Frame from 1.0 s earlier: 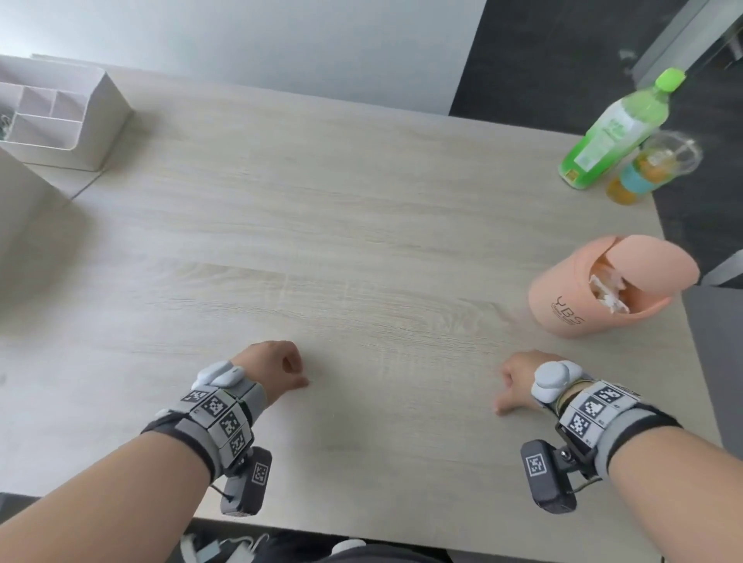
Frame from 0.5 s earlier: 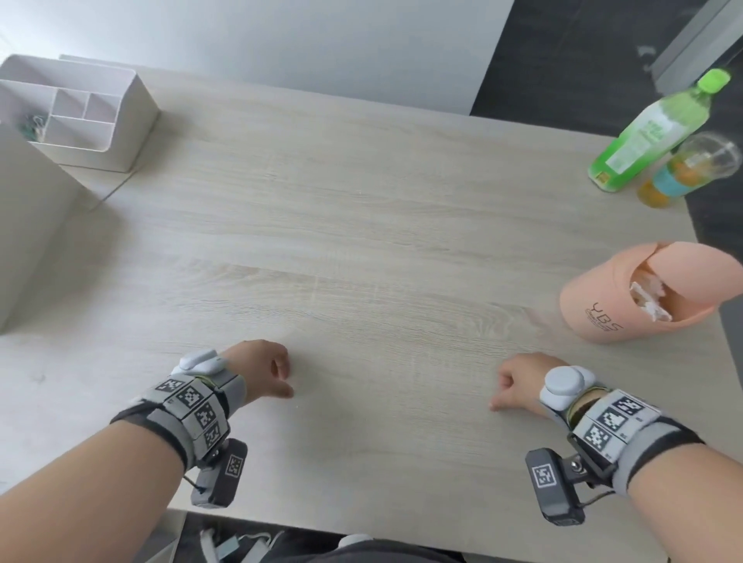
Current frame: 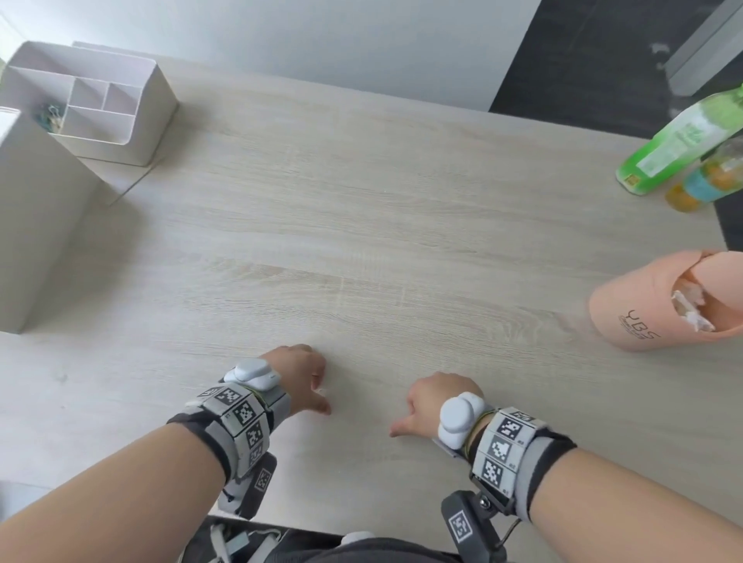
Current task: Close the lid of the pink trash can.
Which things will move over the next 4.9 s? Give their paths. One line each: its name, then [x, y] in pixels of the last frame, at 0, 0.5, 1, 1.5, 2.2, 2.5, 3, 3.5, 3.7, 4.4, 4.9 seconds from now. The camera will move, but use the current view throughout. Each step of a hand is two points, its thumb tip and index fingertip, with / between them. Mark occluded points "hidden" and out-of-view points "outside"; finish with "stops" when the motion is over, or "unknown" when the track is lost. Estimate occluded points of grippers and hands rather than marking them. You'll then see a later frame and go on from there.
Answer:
pink trash can swing lid: [722, 277] [722, 277] [722, 277] [722, 277] [722, 277] [722, 277] [731, 283] [724, 286] [727, 284] [704, 296] [717, 287]
crumpled white tissues: [691, 309] [691, 309] [691, 309] [691, 309] [691, 309] [691, 309] [691, 309] [713, 315] [715, 315] [687, 302] hidden
left hand: [335, 409]/[315, 387] [324, 388]/[306, 374] [330, 385]/[320, 367] [390, 319]/[390, 322] [685, 269]/[651, 287] [732, 281]/[700, 299] [714, 295]/[708, 303] [714, 312]/[695, 301] [704, 288]/[707, 295] [690, 328]/[703, 283] [670, 343]/[670, 320]
right hand: [390, 429]/[431, 424] [393, 425]/[428, 420] [410, 425]/[439, 418] [492, 386]/[495, 391] outside outside outside outside outside outside [742, 300]/outside

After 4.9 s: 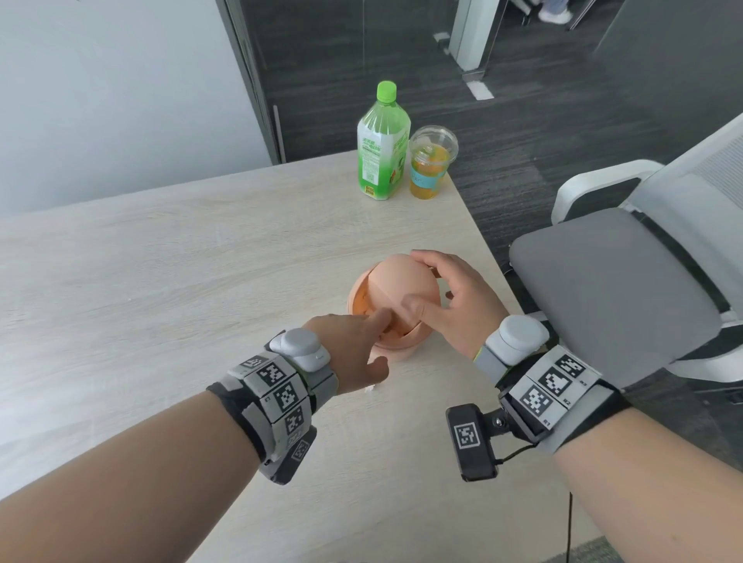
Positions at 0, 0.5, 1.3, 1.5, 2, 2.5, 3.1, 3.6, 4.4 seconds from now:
pink trash can swing lid: [402, 288] [404, 288] [392, 299] [394, 300] [397, 310] [400, 310] [402, 311] [401, 310] [389, 323]
small white paper scrap: [370, 388] [370, 388] [370, 388] [370, 388] [352, 388] [337, 388] hidden hidden hidden
left hand: [385, 356]/[382, 333] [385, 357]/[373, 338] [370, 367]/[366, 363] [353, 339]/[373, 334] [374, 383]/[356, 380] [334, 379]/[337, 385] [354, 362]/[379, 337] [377, 376]/[361, 377] [295, 368]/[309, 362]
right hand: [409, 298]/[411, 253] [410, 301]/[415, 255] [398, 313]/[400, 263] [398, 316]/[403, 266] [403, 328]/[409, 278] [406, 327]/[413, 278] [405, 330]/[413, 278] [401, 331]/[409, 279] [417, 313]/[419, 283]

